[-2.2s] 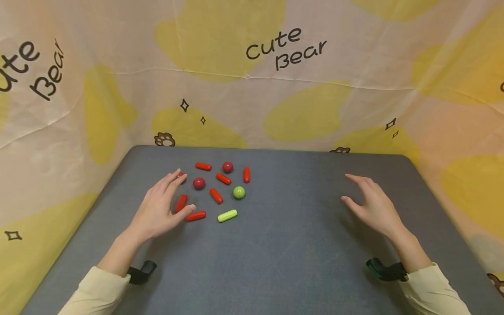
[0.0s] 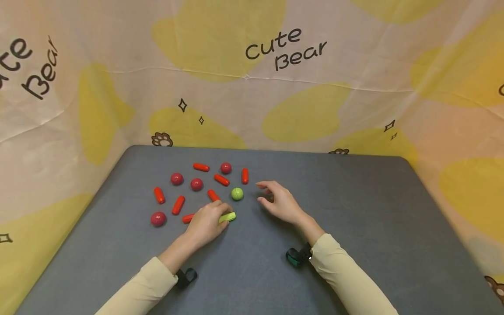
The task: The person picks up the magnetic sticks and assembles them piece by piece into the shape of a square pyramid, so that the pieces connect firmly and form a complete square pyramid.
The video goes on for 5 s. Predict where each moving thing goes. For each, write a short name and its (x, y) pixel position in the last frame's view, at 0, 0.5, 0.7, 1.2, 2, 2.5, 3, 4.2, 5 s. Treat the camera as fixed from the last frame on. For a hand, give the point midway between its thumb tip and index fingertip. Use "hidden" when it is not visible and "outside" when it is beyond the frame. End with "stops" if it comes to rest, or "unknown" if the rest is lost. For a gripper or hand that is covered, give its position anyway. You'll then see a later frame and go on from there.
light green magnetic stick: (227, 217) (221, 218) (219, 218) (216, 213) (231, 210) (247, 207) (258, 205) (271, 211) (273, 211)
light green ball: (237, 194) (237, 194) (237, 194) (237, 194) (255, 200) (272, 203) (282, 206) (286, 210) (290, 211)
left hand: (227, 219) (222, 219) (219, 219) (216, 215) (232, 211) (247, 208) (258, 206) (270, 212) (230, 205)
right hand: (255, 192) (241, 193) (236, 193) (231, 194) (251, 199) (266, 203) (278, 207) (281, 211) (285, 212)

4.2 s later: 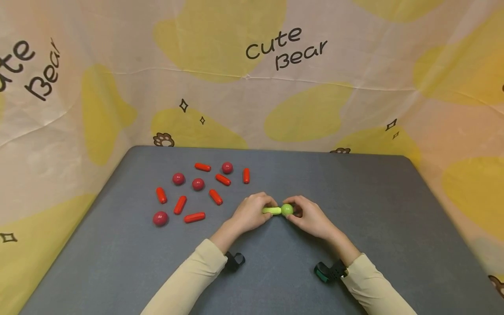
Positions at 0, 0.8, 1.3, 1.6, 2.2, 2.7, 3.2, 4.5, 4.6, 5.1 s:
red ball: (161, 219) (161, 219) (161, 219) (161, 219) (159, 219) (159, 221) (173, 209) (243, 209) (247, 209) (250, 208)
left hand: (271, 211) (231, 205) (182, 205) (166, 208) (159, 216) (159, 218) (175, 208) (244, 208) (246, 208) (250, 209)

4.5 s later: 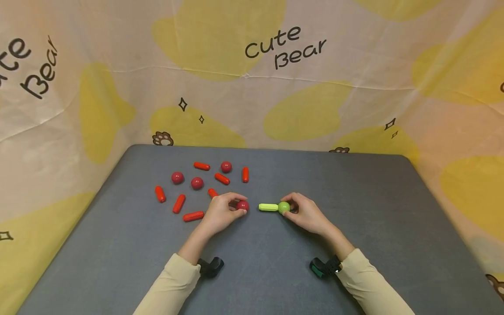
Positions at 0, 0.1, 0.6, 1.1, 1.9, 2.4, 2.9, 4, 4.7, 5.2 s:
light green magnetic stick: (269, 207) (268, 207) (268, 208) (267, 208) (268, 210) (274, 212) (278, 212) (290, 213) stops
light green ball: (284, 207) (284, 207) (283, 208) (282, 208) (282, 220) (285, 226) (287, 228) (296, 231) stops
red ball: (243, 207) (246, 207) (249, 207) (251, 207) (256, 201) (266, 200) (270, 201) (286, 200) stops
left hand: (243, 206) (245, 207) (249, 207) (252, 207) (254, 200) (263, 198) (262, 199) (195, 210) (192, 216) (199, 215)
right hand: (279, 208) (279, 208) (279, 208) (278, 208) (274, 212) (274, 215) (277, 216) (288, 218) stops

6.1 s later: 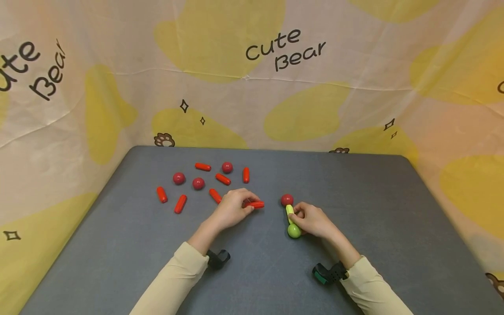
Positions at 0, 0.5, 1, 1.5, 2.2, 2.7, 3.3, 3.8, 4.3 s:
red magnetic stick: (255, 205) (268, 202) stops
left hand: (253, 205) (266, 201) (268, 201) (268, 200) (264, 198) (229, 186) (197, 173) (195, 176) (196, 180)
right hand: (288, 217) (287, 216) (285, 217) (286, 202) stops

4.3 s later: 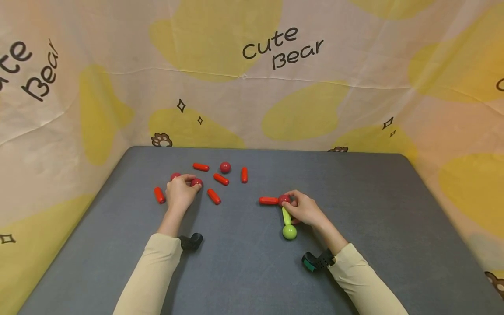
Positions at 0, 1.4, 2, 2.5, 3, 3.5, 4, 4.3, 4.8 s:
light green magnetic stick: (287, 215) (286, 216) (286, 216) (285, 218) (286, 218) (286, 218) (279, 221) (272, 222) (269, 223)
light green ball: (289, 232) (289, 232) (288, 232) (286, 234) (286, 235) (286, 235) (268, 234) (257, 229) (252, 224)
red ball: (284, 200) (284, 201) (284, 201) (285, 202) (285, 201) (287, 202) (291, 207) (288, 213) (284, 223)
red magnetic stick: (269, 200) (268, 200) (268, 202) (269, 202) (271, 201) (271, 202) (277, 200) (278, 202) (282, 206)
red ball: (196, 184) (246, 198) (253, 203) (253, 201) (255, 200) (256, 200) (265, 191) (271, 191) (280, 194)
left hand: (194, 180) (244, 196) (251, 201) (252, 199) (254, 198) (248, 197) (246, 214) (254, 225) (253, 225)
right hand: (281, 201) (280, 201) (280, 201) (280, 203) (278, 200) (279, 202) (284, 209) (282, 214) (282, 219)

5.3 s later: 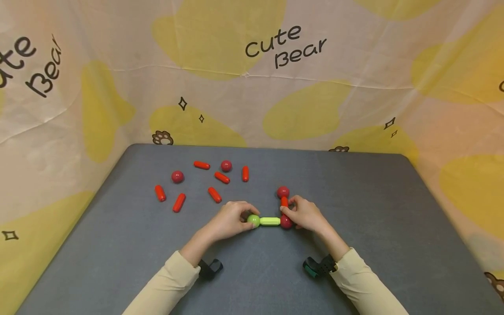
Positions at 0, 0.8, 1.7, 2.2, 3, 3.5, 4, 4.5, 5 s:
red magnetic stick: (214, 195) (214, 195) (216, 197) (218, 199) (244, 191) (261, 189) (269, 189) stops
left hand: (254, 221) (222, 192) (217, 197) (218, 201) (244, 193) (261, 191) (268, 191) stops

